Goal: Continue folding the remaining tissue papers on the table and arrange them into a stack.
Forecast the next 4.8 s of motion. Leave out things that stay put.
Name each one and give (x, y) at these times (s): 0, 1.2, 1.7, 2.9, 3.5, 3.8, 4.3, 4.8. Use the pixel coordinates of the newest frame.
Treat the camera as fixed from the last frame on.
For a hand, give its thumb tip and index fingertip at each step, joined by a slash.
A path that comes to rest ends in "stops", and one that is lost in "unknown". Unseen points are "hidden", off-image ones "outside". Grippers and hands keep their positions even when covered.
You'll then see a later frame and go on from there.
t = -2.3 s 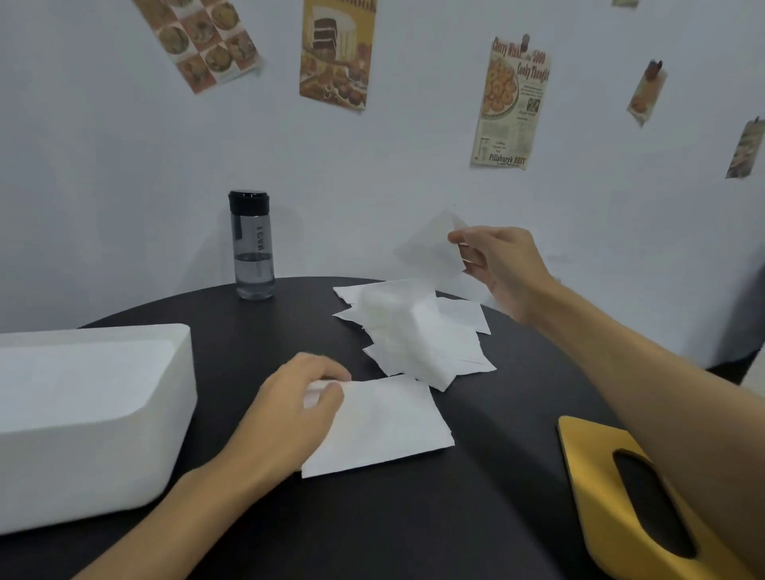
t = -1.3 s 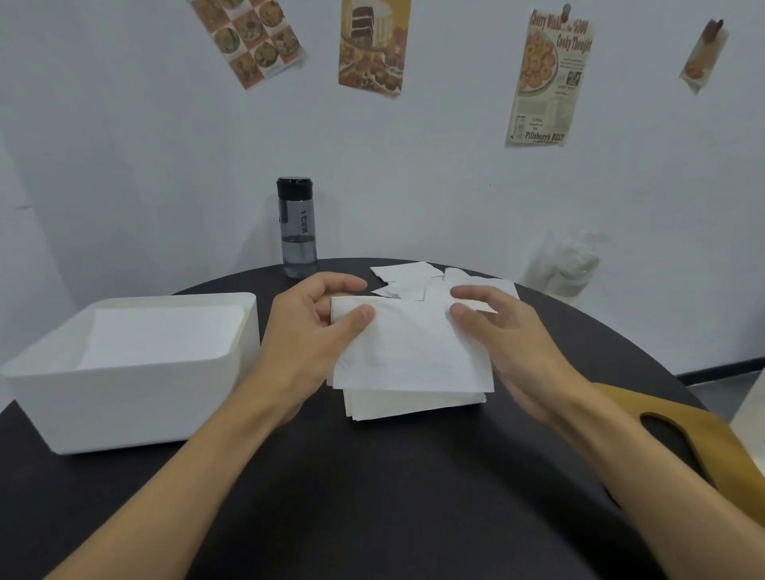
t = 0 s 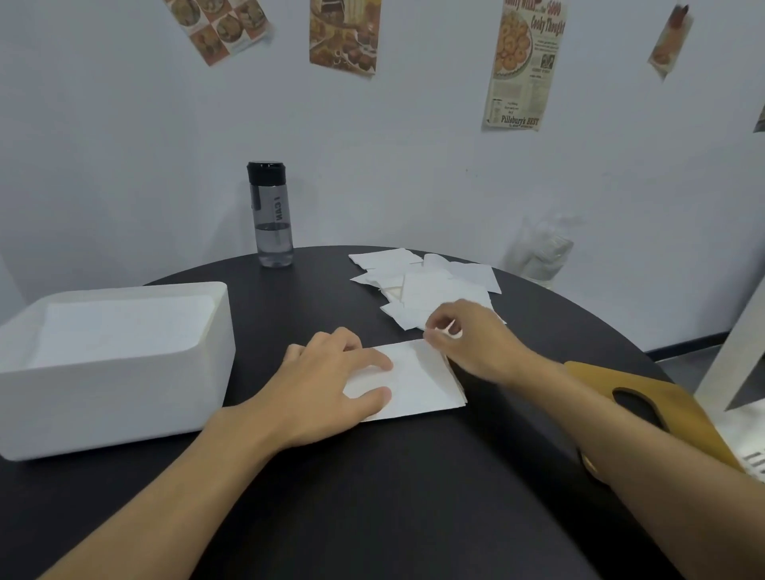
white tissue sheet: (440, 294) (430, 302) (432, 299) (430, 297) (430, 304) (430, 304) (428, 295) (393, 225)
left hand: (387, 383)/(395, 360) (388, 378)/(402, 356) (386, 376)/(400, 356) (388, 377)/(403, 355) (387, 378)/(401, 354) (385, 377)/(400, 355) (385, 374)/(399, 351) (339, 285)/(305, 232)
right hand: (427, 331)/(427, 334) (449, 275)/(446, 286) (433, 309)/(436, 302) (446, 304)/(459, 310) (419, 304)/(434, 304) (414, 299)/(434, 309) (436, 255)/(437, 263) (420, 147)/(409, 155)

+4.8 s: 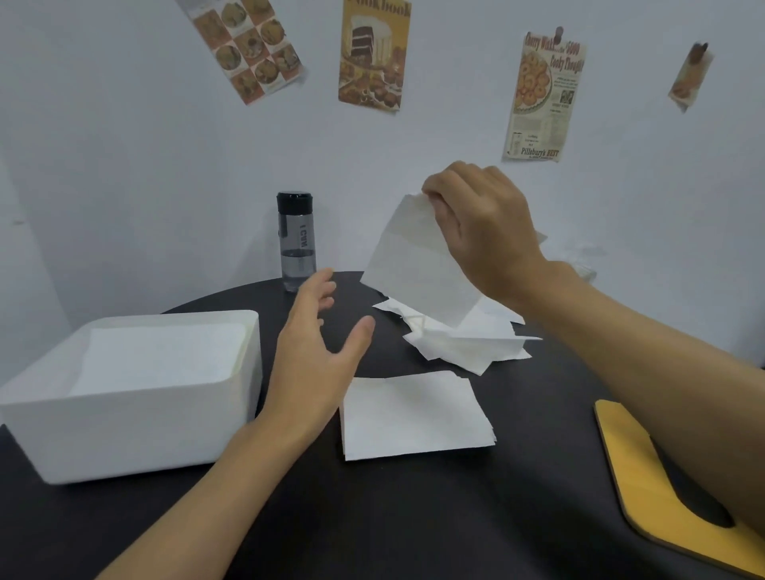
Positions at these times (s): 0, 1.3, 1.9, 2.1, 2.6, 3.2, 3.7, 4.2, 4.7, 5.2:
white tissue sheet: (423, 261) (425, 416) (415, 433) (414, 450) (414, 450) (414, 450) (414, 450) (414, 450) (414, 450) hidden
white tissue sheet: (476, 330) (476, 330) (476, 330) (476, 330) (472, 359) (466, 338) (468, 378) (431, 370) (432, 376) (413, 447)
left hand: (367, 318)/(336, 265) (363, 365)/(383, 372) (393, 420)/(399, 397) (391, 430)/(402, 407) (389, 429)/(405, 413) (401, 380)/(395, 337) (391, 342)/(368, 314) (369, 316)/(360, 313) (368, 330)/(353, 338) (390, 407)/(389, 382)
right hand: (450, 186)/(438, 193) (444, 375)/(457, 347) (465, 374)/(467, 352) (472, 382)/(478, 361) (497, 378)/(504, 381) (494, 328)/(472, 329) (494, 310)/(494, 294) (447, 359)/(448, 360) (454, 333)/(458, 314) (424, 413)/(425, 395)

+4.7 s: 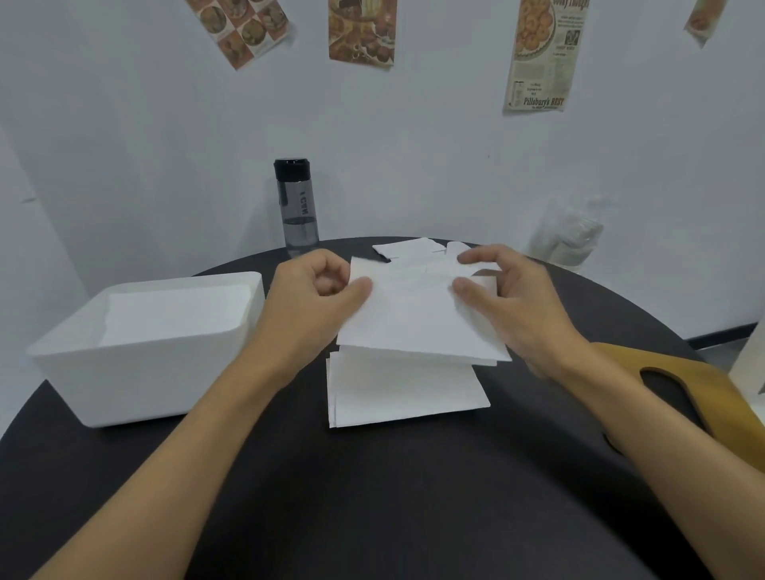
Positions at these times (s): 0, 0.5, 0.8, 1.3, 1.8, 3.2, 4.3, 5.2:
white tissue sheet: (418, 311) (407, 381) (428, 367) (428, 367) (428, 367) (428, 367) hidden hidden
white tissue sheet: hidden (460, 283) (460, 283) (457, 285) (453, 273) (362, 280) (433, 368) (420, 383)
left hand: (364, 281)/(350, 289) (390, 353)/(388, 331) (414, 374)/(413, 359) (431, 360)/(433, 345) (431, 360)/(433, 344) (314, 255)/(347, 251) (422, 367)/(428, 344) (405, 391)/(426, 374)
right hand: (447, 279)/(450, 262) (422, 358)/(425, 343) (453, 303)/(453, 308) (456, 294)/(462, 282) (483, 254)/(483, 263) (464, 247)/(444, 271) (456, 335)/(459, 325) (500, 321)/(495, 307)

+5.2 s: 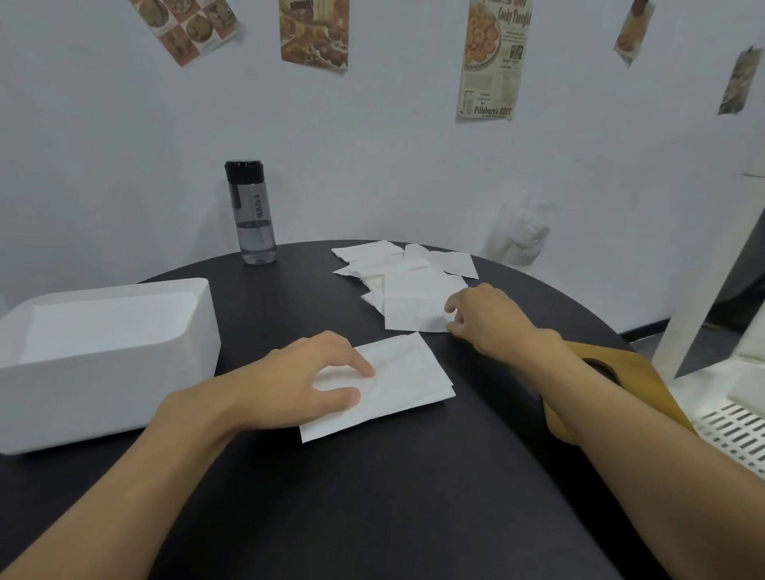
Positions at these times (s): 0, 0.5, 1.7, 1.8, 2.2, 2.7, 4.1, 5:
white tissue sheet: (421, 300) (415, 280) (355, 285) (364, 282) (377, 323) (370, 370) (369, 381) (369, 381)
white tissue sheet: hidden hidden hidden hidden hidden (408, 289) (397, 274) (333, 298)
left hand: (358, 394)/(380, 376) (352, 341)/(358, 299) (307, 267)/(295, 262) (312, 265)/(287, 236) (325, 280)/(291, 228) (322, 356)/(327, 301) (360, 330)/(358, 288) (268, 283)/(308, 272)
right hand: (453, 321)/(449, 308) (467, 283)/(455, 264) (410, 268)/(411, 261) (391, 287)/(395, 271) (401, 313)/(409, 273) (397, 342)/(409, 283) (400, 225)/(390, 232) (414, 253)/(393, 271)

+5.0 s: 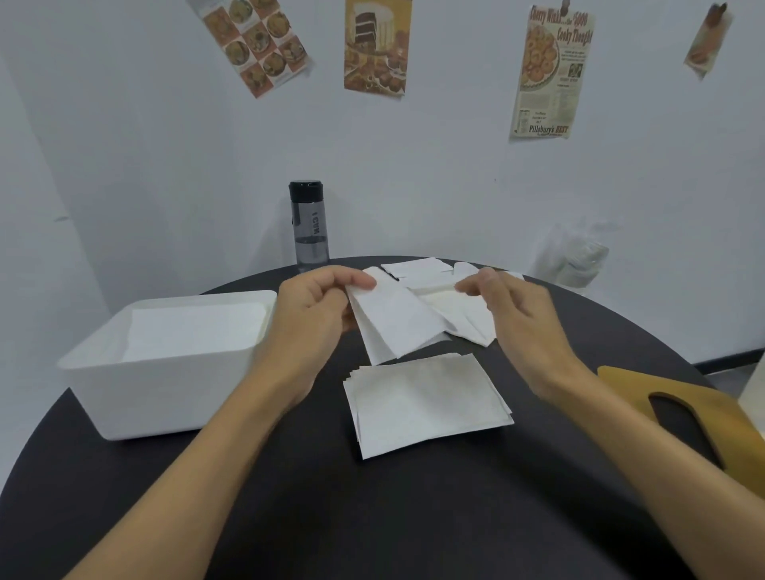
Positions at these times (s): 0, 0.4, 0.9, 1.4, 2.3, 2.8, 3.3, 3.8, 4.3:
stack of folded white tissues: (426, 402) (426, 402) (426, 402) (430, 419) (424, 324) (431, 339) (432, 341) (434, 342) (440, 341)
white tissue sheet: (394, 316) (429, 358) (430, 404) hidden hidden hidden hidden hidden hidden
left hand: (334, 298)/(374, 289) (376, 312)/(387, 326) (420, 394)/(406, 353) (421, 406)/(397, 362) (420, 332)/(403, 304) (426, 324)/(387, 282) (423, 321)/(388, 283) (430, 339)/(391, 277) (436, 337)/(397, 266)
right hand: (477, 275)/(454, 292) (451, 336)/(455, 295) (435, 397)/(439, 329) (436, 418)/(435, 324) (454, 310)/(469, 284) (431, 332)/(441, 294) (438, 331)/(447, 286) (436, 334)/(452, 274) (438, 325)/(461, 265)

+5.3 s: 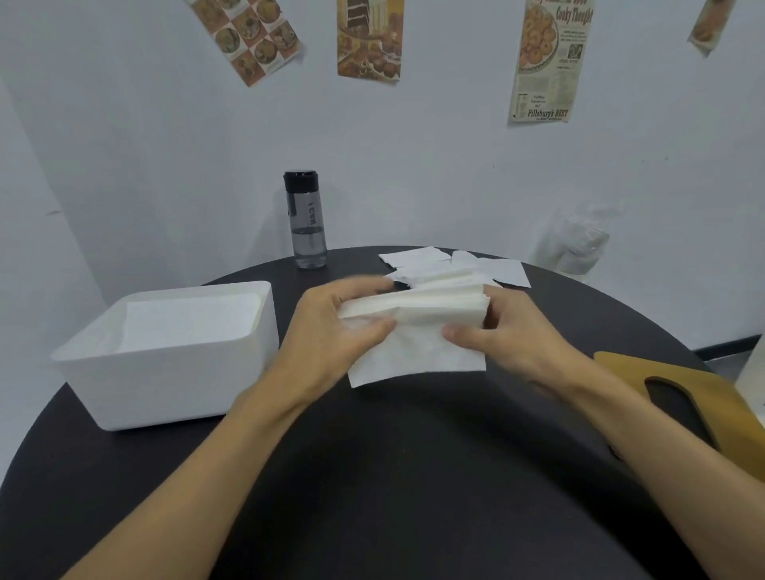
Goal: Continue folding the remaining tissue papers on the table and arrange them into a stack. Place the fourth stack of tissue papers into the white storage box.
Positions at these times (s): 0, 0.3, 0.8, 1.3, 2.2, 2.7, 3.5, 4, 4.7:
stack of folded white tissues: (416, 335) (419, 339) (419, 340) (419, 333) (431, 288) (419, 335) (422, 337) (421, 330) (226, 210)
left hand: (390, 320)/(394, 277) (402, 332)/(367, 293) (396, 333)/(386, 282) (381, 325)/(372, 272) (416, 285)/(343, 226) (411, 303)/(396, 281) (414, 309)/(403, 286) (409, 320)/(399, 297) (166, 195)/(164, 158)
right hand: (444, 331)/(435, 299) (435, 341)/(453, 290) (442, 322)/(434, 283) (453, 315)/(454, 275) (442, 294)/(441, 273) (426, 317)/(430, 280) (435, 310)/(433, 275) (432, 323)/(431, 297) (277, 224)/(280, 231)

